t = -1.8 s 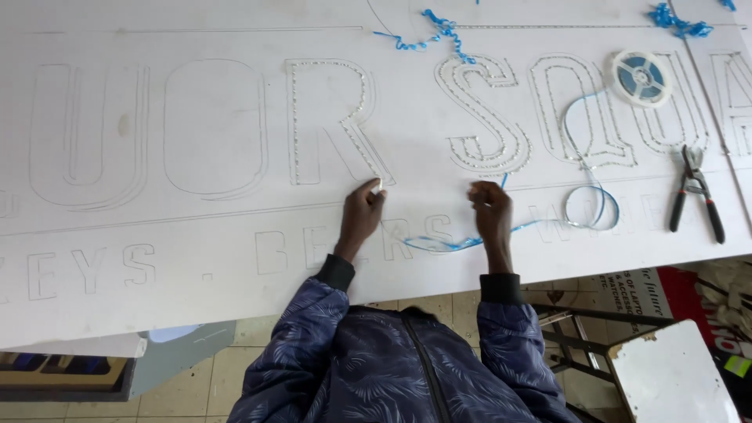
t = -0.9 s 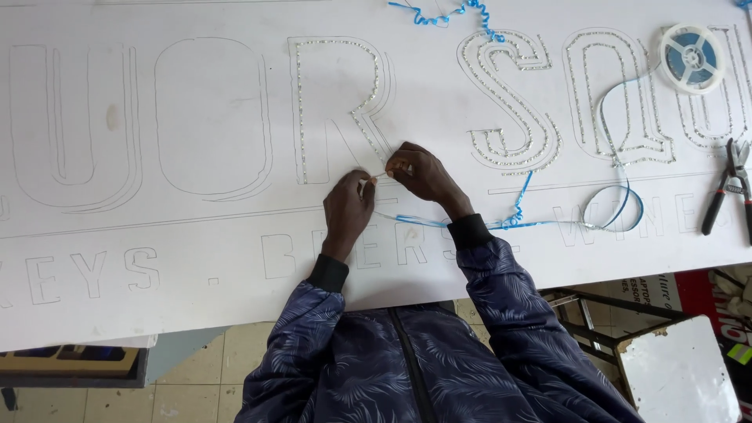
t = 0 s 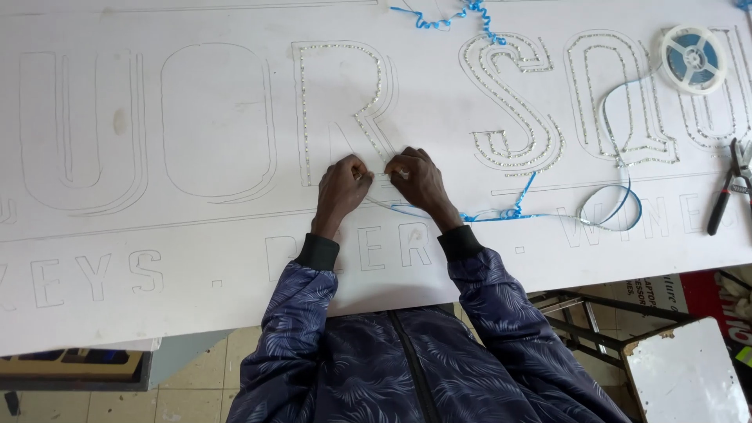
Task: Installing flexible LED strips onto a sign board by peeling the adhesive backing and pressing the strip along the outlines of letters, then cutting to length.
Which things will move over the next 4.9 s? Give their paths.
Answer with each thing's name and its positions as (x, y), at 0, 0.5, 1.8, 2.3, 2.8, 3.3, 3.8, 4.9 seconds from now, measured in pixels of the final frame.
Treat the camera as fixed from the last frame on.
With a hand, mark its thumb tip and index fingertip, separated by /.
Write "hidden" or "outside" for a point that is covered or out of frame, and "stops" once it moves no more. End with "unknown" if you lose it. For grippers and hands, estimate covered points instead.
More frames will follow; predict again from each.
left hand: (371, 174)/(367, 175) (368, 174)/(365, 174) (368, 176)/(366, 178) (361, 174)/(363, 174) (363, 171)/(365, 171) (367, 166)/(368, 157) (367, 166)/(364, 141) (384, 201)/(387, 202)
right hand: (394, 176)/(389, 174) (406, 177)/(400, 156) (393, 183)/(377, 172) (379, 175)/(370, 173) (383, 175)/(375, 175) (389, 175)/(373, 172) (387, 181)/(373, 177) (371, 167)/(365, 156)

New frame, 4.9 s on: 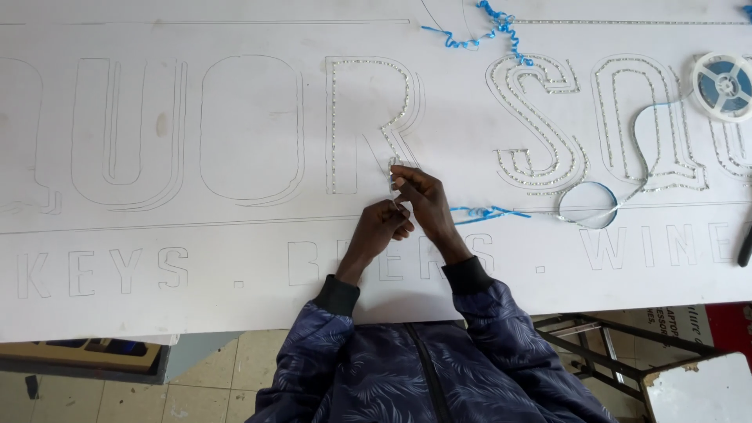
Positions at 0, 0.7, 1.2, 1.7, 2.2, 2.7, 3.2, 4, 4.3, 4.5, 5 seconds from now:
flexible white LED strip: (394, 188) (420, 128) (375, 137) (368, 150) (393, 152) (384, 148) (370, 141) (367, 143) (364, 143) (362, 138) (357, 130)
curly blue backing tape: (484, 213) (468, 153) (464, 115) (342, 104) stops
left hand: (407, 213)/(409, 215) (378, 154)/(379, 138) (361, 117)/(364, 111) (338, 135)/(341, 146) (400, 165)/(398, 162) (387, 158)/(372, 127) (370, 128)/(358, 101) (368, 132)/(365, 116) (366, 133)/(362, 115) (368, 135)/(360, 111) (354, 124)/(358, 113)
right hand: (397, 179)/(391, 169) (487, 160)/(475, 151) (397, 195)/(394, 181) (396, 195)/(392, 180) (398, 198)/(391, 188) (401, 197)/(393, 188) (406, 198)/(393, 183) (378, 203)/(387, 172) (366, 191)/(375, 159) (362, 179)/(371, 148) (358, 155)/(365, 132)

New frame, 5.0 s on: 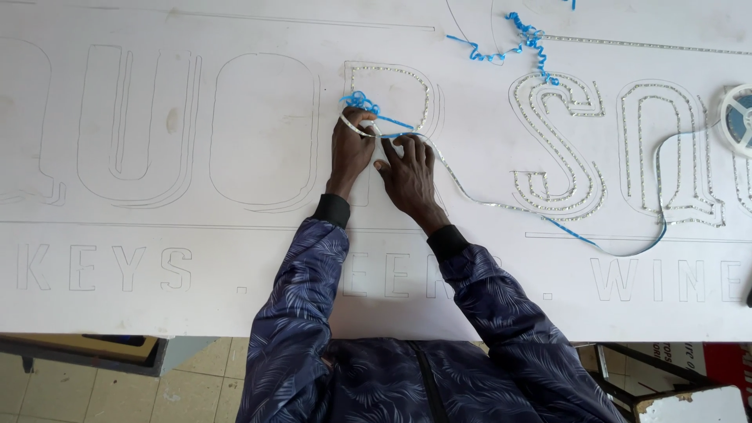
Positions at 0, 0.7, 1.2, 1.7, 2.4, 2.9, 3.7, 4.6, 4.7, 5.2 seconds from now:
flexible white LED strip: (374, 135) (373, 136) (373, 133) (318, 62) (398, 118) (408, 122) (404, 122) (394, 114) (393, 114) (378, 109)
curly blue backing tape: (363, 103) (363, 103) (363, 103) (363, 103) (362, 113) (373, 118) (296, 158) stops
white and blue LED strip reel: (740, 120) (740, 120) (740, 120) (741, 136) (733, 129) stops
left hand: (370, 128)/(376, 118) (368, 131)/(371, 129) (360, 124)/(347, 94) (196, 51)/(200, 41) (366, 130)/(367, 124) (356, 122)/(359, 125) (167, 158)/(169, 138) (351, 122)/(350, 126) (349, 129)/(350, 130) (342, 138)/(354, 131)
right hand: (373, 162)/(382, 138) (378, 152)/(382, 137) (381, 148)/(382, 140) (382, 149)/(380, 137) (444, 130)/(441, 123) (458, 130)/(452, 120) (421, 152)/(418, 145) (411, 153)/(400, 137) (399, 161)/(386, 142) (391, 163)/(377, 133)

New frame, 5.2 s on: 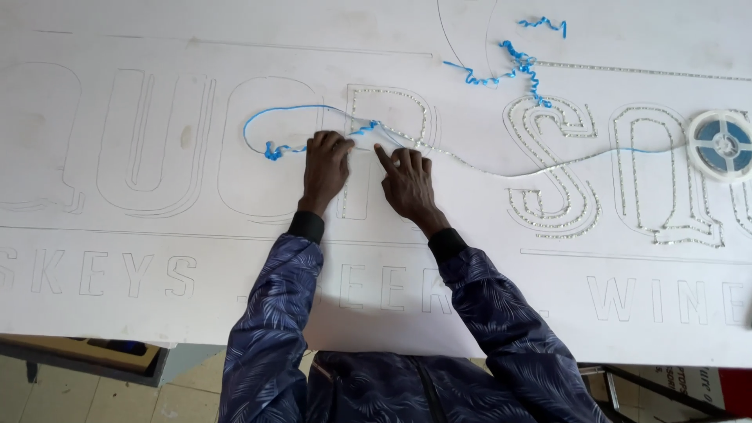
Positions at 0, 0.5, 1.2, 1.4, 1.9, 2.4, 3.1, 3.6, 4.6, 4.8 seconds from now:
flexible white LED strip: (376, 125) (375, 126) (371, 121) (369, 120) (367, 120) stops
curly blue backing tape: (280, 150) (280, 150) (280, 150) (280, 150) (280, 150) (280, 150) (310, 183) (255, 210) (235, 220) (235, 220)
left hand: (342, 151)/(354, 145) (343, 164)/(354, 157) (358, 170)/(360, 163) (362, 176)/(365, 166) (362, 180)/(366, 165) (363, 181)/(366, 176) (293, 148)/(295, 146) (218, 202)/(217, 183) (357, 207)/(360, 199) (354, 210)/(358, 198)
right hand: (389, 175)/(375, 147) (388, 176)/(373, 154) (388, 171)/(369, 152) (388, 170)/(370, 153) (389, 173)/(366, 157) (389, 173)/(367, 160) (387, 175)/(365, 157) (390, 176)/(375, 148) (388, 176)/(367, 162) (387, 176)/(366, 161)

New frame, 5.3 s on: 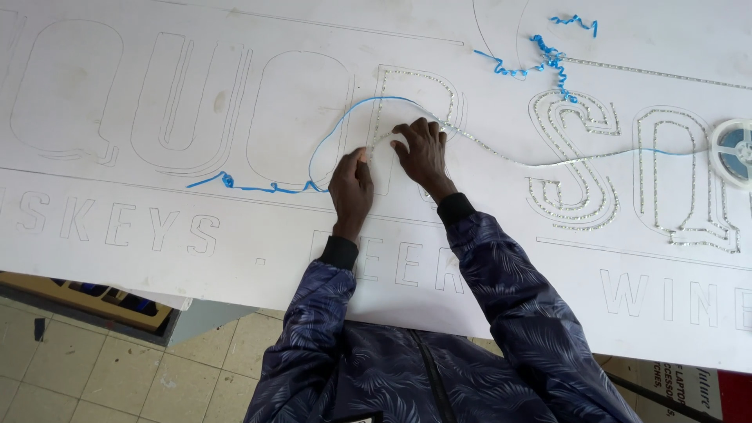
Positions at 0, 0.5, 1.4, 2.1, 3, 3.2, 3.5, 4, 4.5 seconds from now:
left hand: (361, 159)/(366, 147) (375, 171)/(382, 165) (385, 179)/(392, 172) (381, 194)/(387, 175) (382, 198)/(388, 191) (382, 199)/(387, 192) (382, 200)/(385, 193) (382, 200)/(383, 193) (382, 211)/(380, 198)
right hand: (395, 143)/(395, 133) (394, 130)/(393, 131) (393, 132)/(391, 130) (393, 133)/(391, 130) (395, 135)/(393, 132) (394, 134)/(393, 132) (394, 135)/(390, 131) (402, 167)/(381, 158) (399, 192)/(379, 179)

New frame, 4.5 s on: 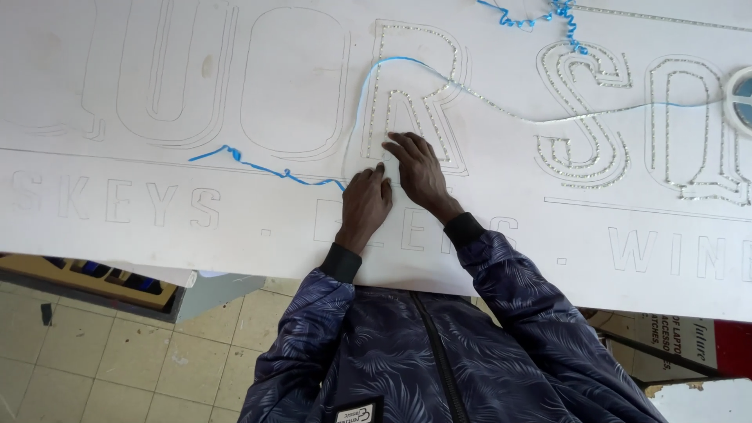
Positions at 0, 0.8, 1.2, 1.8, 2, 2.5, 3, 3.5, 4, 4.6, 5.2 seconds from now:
flexible white LED strip: (394, 59) (400, 63) (436, 81) (436, 81) (436, 81) (436, 81) (436, 81) (436, 81) (400, 65) (389, 130) (383, 114)
metal snips with black and red handles: hidden hidden outside outside outside outside (566, 183) (422, 220) (452, 165) (441, 175) (448, 181)
curly blue backing tape: (268, 169) (268, 169) (268, 169) (268, 169) (268, 169) (268, 169) (268, 169) (268, 169) (268, 169) (308, 196) (296, 197)
left hand: (385, 177)/(382, 164) (383, 179)/(378, 167) (420, 191)/(403, 166) (703, 231)/(687, 215) (681, 225)/(676, 216) (612, 210)/(606, 210) (639, 199)/(607, 191) (468, 218)/(457, 200) (395, 175)/(383, 167) (392, 152)/(404, 175) (395, 167)/(396, 162)
right hand: (402, 158)/(380, 144) (399, 163)/(381, 149) (433, 176)/(429, 151) (695, 232)/(680, 219) (730, 262)/(731, 252) outside (624, 246)/(612, 209) (457, 239)/(448, 215) (451, 202)/(442, 195) (450, 206)/(439, 205) (479, 198)/(473, 202)

